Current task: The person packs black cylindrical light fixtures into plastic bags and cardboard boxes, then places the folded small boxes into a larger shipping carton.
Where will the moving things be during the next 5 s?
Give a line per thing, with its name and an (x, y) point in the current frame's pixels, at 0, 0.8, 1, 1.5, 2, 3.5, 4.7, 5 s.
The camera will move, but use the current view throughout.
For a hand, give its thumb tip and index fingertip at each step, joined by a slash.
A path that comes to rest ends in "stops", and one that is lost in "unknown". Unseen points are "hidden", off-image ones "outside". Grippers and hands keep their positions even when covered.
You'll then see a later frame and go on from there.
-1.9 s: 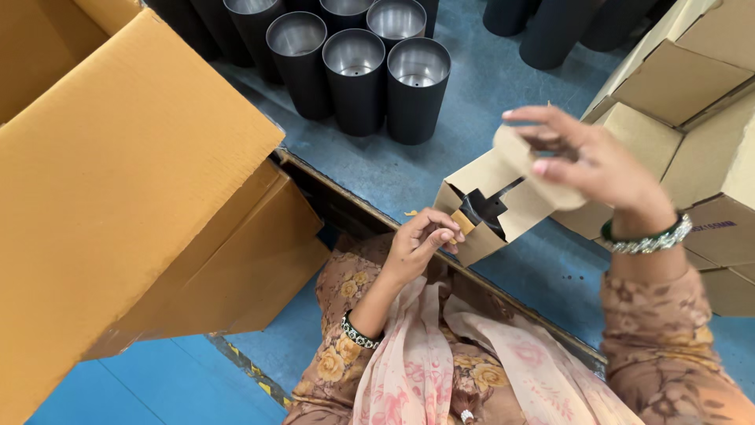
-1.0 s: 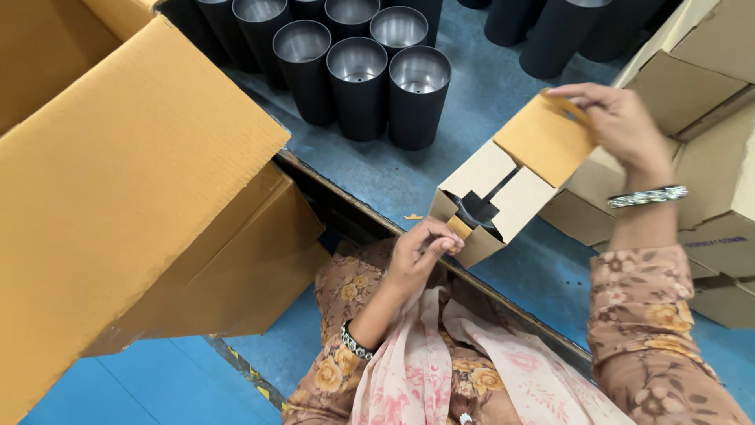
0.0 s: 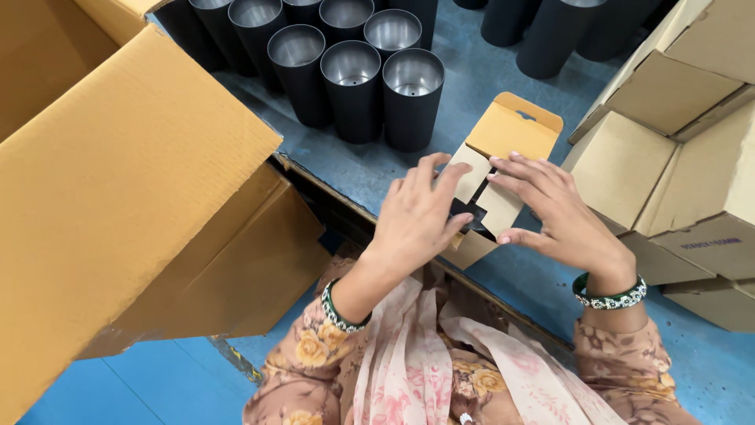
clear plastic bag: hidden (474, 181) (474, 181) (474, 181) (474, 181) (480, 198) (504, 208) (506, 199)
left hand: (468, 218)/(466, 166) (412, 166)/(425, 161) (415, 165)/(428, 159) (408, 165)/(422, 159) (468, 185)/(461, 142) (483, 249)/(475, 213) (499, 196)/(494, 167) (475, 220)/(509, 152)
right hand: (495, 244)/(489, 178) (497, 247)/(480, 190) (506, 250)/(510, 192) (502, 242)/(526, 227) (522, 237)/(542, 214) (480, 232)/(482, 205) (500, 192)/(528, 205) (494, 230)/(506, 206)

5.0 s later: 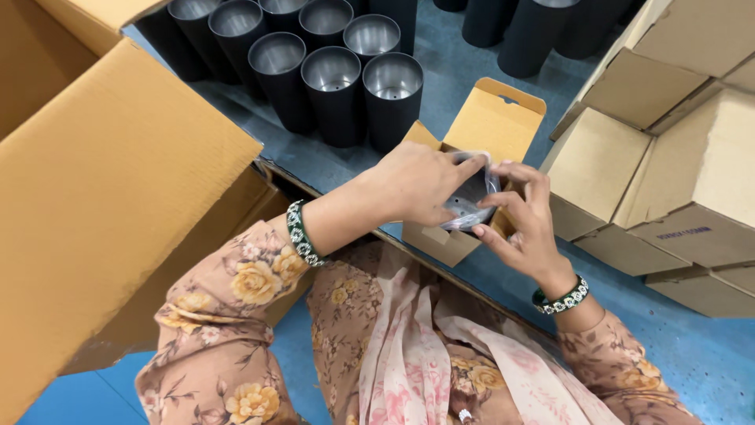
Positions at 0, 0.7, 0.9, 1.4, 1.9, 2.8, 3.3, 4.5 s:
small cardboard box: (458, 209) (453, 211) (453, 210) (455, 212) (462, 207) (441, 212) (444, 211) (452, 213)
black cylindrical light fixture: (470, 192) (460, 188) (456, 191) (454, 191) (453, 188) (320, 161) (346, 136) (351, 144)
clear plastic bag: (474, 195) (467, 182) (469, 185) (465, 184) (468, 178) (442, 184) (445, 185) (445, 202)
left hand: (454, 218)/(483, 151) (464, 215)/(459, 208) (463, 233)/(453, 224) (460, 233)/(454, 227) (454, 237)/(447, 230) (316, 124)/(302, 132) (368, 139)/(356, 140) (430, 180)/(431, 141)
right hand: (472, 227)/(482, 203) (452, 254)/(489, 168) (440, 256)/(491, 174) (443, 243)/(498, 166) (448, 243)/(495, 167) (446, 244)/(470, 214) (446, 243)/(470, 207) (512, 203)/(498, 176)

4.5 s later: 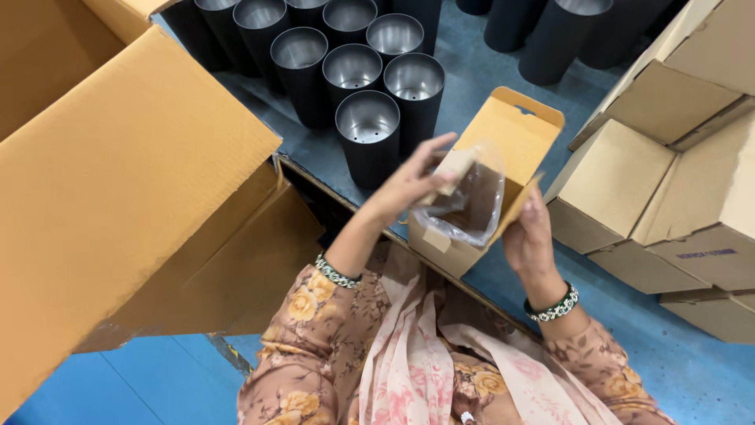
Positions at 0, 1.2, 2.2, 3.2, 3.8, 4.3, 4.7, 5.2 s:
small cardboard box: (466, 213) (470, 223) (470, 222) (461, 219) (460, 217) (451, 285) (487, 280) (518, 268)
clear plastic bag: (462, 201) (462, 230) hidden hidden hidden hidden hidden hidden
left hand: (447, 178)/(450, 139) (458, 220)/(441, 163) (430, 256)/(431, 230) (429, 243)/(431, 222) (437, 249)/(432, 221) (433, 277)/(439, 227) (442, 282)/(432, 224) (478, 272)/(460, 221)
right hand: (529, 206)/(516, 177) (514, 228)/(501, 180) (443, 275)/(458, 249) (440, 261)/(456, 242) (448, 248)/(464, 238) (444, 291)/(431, 220) (490, 281)/(501, 226) (547, 305)/(571, 250)

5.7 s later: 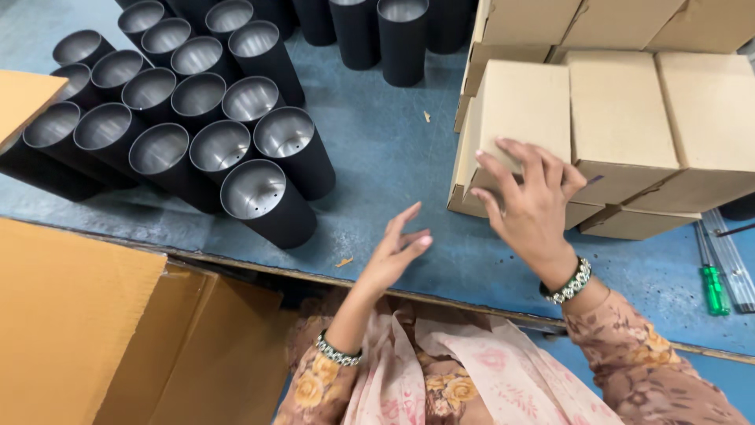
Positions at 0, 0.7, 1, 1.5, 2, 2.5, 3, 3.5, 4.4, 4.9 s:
large shipping carton: (106, 328) (106, 328) (106, 328) outside outside outside outside outside outside outside
small cardboard box: hidden outside outside outside outside outside outside outside outside (233, 150)
left hand: (428, 239)/(418, 202) outside/(215, 406) outside outside (22, 424)/outside outside outside outside outside outside
right hand: (477, 192)/(480, 157) (454, 205)/(463, 187) (418, 224)/(422, 213) (289, 283)/(283, 282) outside (68, 286)/outside (40, 329)/outside (38, 324)/outside outside (383, 192)/(291, 100)

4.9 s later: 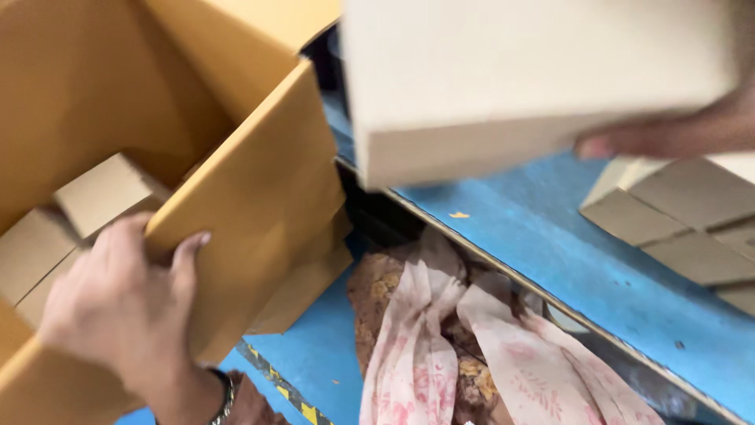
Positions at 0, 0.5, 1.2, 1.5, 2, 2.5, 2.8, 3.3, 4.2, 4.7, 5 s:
large shipping carton: (153, 201) (193, 186) (198, 173) (202, 173) (199, 173) (296, 190) stops
small cardboard box: (519, 85) (534, 181) (545, 138) (561, 147) (562, 170) (589, 192) (619, 197) (581, 197) (583, 200) (575, 244) (589, 230)
small cardboard box: hidden (642, 158) (626, 94) (634, 109) stops
left hand: (201, 249)/(145, 241) (199, 274)/(150, 270) (188, 260)/(145, 255) (193, 249)/(146, 242) (183, 249)/(135, 239) (497, 234)/(497, 211) (601, 217)/(608, 170) (590, 211)/(608, 174) (513, 95)/(511, 83) (532, 205)/(532, 202) (513, 159)/(521, 145)
right hand: (608, 175)/(566, 56) (565, 213)/(505, 137) (571, 163)/(547, 82) (563, 190)/(565, 101) (529, 217)/(592, 163) (552, 248)/(602, 204) (556, 253)/(608, 214) (544, 244)/(613, 213) (533, 258)/(606, 219) (557, 302)/(636, 271) (529, 298)/(607, 262)

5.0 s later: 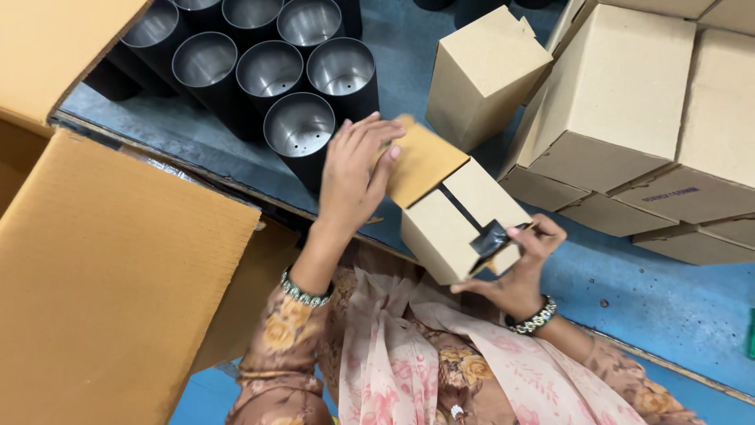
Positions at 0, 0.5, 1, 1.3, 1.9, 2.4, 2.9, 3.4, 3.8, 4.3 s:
small cardboard box: (462, 224) (453, 228) (445, 218) (445, 218) (433, 219) (432, 218) (427, 214) (426, 217) stops
black cylindrical light fixture: hidden hidden (446, 218) (445, 218) (431, 219) stops
clear plastic bag: hidden hidden (465, 210) (465, 210) (447, 210) (437, 206) (443, 207) (439, 209) (432, 212) (453, 211)
left hand: (392, 149)/(397, 132) (458, 265)/(451, 223) (409, 268)/(392, 246) (428, 282)/(396, 237) (410, 262)/(381, 212) (440, 286)/(425, 226) (427, 223)/(409, 224) (413, 218)/(408, 210) (380, 258)/(401, 251) (420, 315)/(438, 307)
right hand: (455, 283)/(518, 234) (456, 273)/(467, 229) (467, 262)/(515, 197) (471, 259)/(518, 195) (463, 275)/(484, 239) (454, 286)/(442, 229) (475, 239)/(470, 233) (450, 230)/(451, 211) (458, 226)/(444, 219) (486, 191)/(478, 171)

